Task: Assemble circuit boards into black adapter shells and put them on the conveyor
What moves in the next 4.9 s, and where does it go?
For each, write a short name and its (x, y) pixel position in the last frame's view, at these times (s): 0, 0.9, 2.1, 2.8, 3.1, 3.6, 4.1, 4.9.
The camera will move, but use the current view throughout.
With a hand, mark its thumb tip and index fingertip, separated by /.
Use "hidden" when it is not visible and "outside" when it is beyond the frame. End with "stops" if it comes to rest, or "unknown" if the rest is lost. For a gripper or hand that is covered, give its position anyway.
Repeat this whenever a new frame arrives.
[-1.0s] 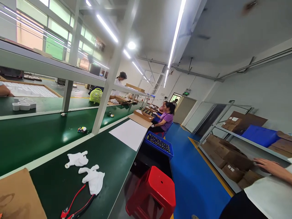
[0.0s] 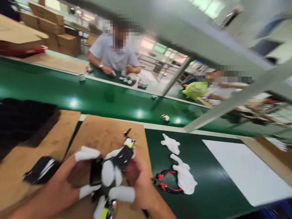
circuit board with black plug cap: (112, 170) (104, 172) (102, 170) (104, 172) (102, 171) stops
right hand: outside/(111, 158) (95, 213)/(103, 166) (94, 196)/(97, 166) (96, 207)/(104, 161) (93, 204)/(101, 162) (93, 200)/(101, 161) (93, 199)/(99, 163) (91, 196)/(100, 172)

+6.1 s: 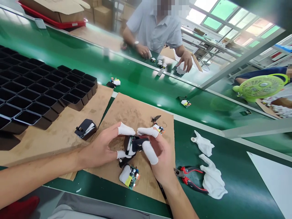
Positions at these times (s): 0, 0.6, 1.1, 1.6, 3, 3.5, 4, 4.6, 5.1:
black adapter shell: (129, 145) (130, 143) (125, 160) (128, 194) hidden (69, 142) (64, 141) (43, 149) (62, 148)
circuit board with black plug cap: (135, 145) (135, 141) (141, 151) (111, 175) hidden (66, 127) (58, 127) (49, 136) (74, 145)
circuit board with black plug cap: (185, 103) (185, 103) (185, 103) (185, 103) (148, 86) (138, 98) (125, 114) stops
left hand: (129, 152)/(136, 136) (132, 153)/(135, 131) (132, 165)/(136, 145) outside/(110, 193) unknown
right hand: (138, 141)/(137, 131) (145, 139)/(146, 127) (131, 177)/(142, 169) (136, 197)/(125, 182) (151, 82)/(155, 83) unknown

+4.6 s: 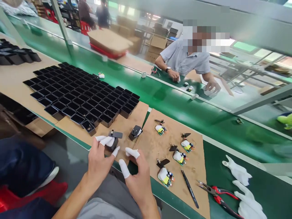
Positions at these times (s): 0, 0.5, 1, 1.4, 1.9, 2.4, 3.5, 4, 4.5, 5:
black adapter shell: (112, 144) (123, 145) (119, 146) (122, 145) (124, 147) (143, 162) (148, 167) stops
circuit board with black plug cap: (115, 136) (130, 145) (125, 146) (122, 142) (126, 144) (145, 162) (152, 164) stops
left hand: (113, 147)/(111, 139) (122, 152)/(119, 141) (123, 153)/(124, 138) (121, 150)/(121, 137) (122, 152)/(123, 147) (143, 172)/(145, 155) (140, 171)/(145, 168) (138, 173)/(146, 165) stops
right hand: (123, 160)/(125, 151) (132, 150)/(133, 150) (126, 154)/(128, 145) (120, 149)/(118, 141) (125, 151)/(123, 144) (150, 168)/(153, 152) (154, 179)/(150, 172) (153, 180)/(151, 170) (153, 180)/(149, 165) (151, 179)/(149, 168)

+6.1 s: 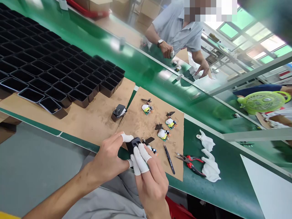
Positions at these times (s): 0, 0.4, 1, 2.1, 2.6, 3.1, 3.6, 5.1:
black adapter shell: (133, 147) (133, 149) (130, 145) (153, 155) (134, 142) (131, 142) stops
circuit board with black plug cap: (136, 143) (136, 146) (133, 142) hidden (136, 140) (133, 138) stops
left hand: (122, 153)/(131, 144) (123, 156)/(133, 143) (120, 153)/(131, 141) (126, 146)/(124, 135) (67, 132)/(104, 119) (62, 167)/(97, 129) (117, 187)/(100, 150) (133, 177)/(115, 147)
right hand: (137, 160)/(134, 149) (137, 160)/(136, 153) (134, 157)/(131, 149) (165, 159)/(162, 150) (135, 149)/(135, 139) (131, 147)/(129, 137) stops

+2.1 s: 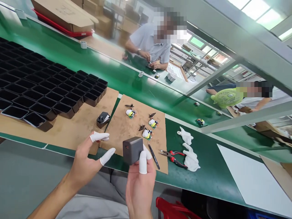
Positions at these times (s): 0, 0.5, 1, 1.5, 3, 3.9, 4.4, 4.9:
black adapter shell: (133, 150) (117, 142) (115, 143) (115, 142) (115, 142) (115, 142) (110, 143) (115, 137)
circuit board with black plug cap: hidden (119, 140) (117, 139) (116, 139) (117, 139) (117, 140) (113, 140) (118, 135)
left hand: (109, 146)/(106, 137) (50, 135)/(85, 122) (45, 158)/(76, 130) (93, 172)/(78, 145) (107, 164)/(91, 141) (102, 169)/(89, 149) (80, 126)/(72, 122) (87, 132)/(81, 125)
right hand: (142, 152)/(141, 145) (119, 149)/(117, 139) (115, 148)/(113, 139) (117, 150)/(113, 139) (116, 149)/(113, 140) (114, 148)/(113, 140) (111, 150)/(113, 137) (116, 145)/(116, 133)

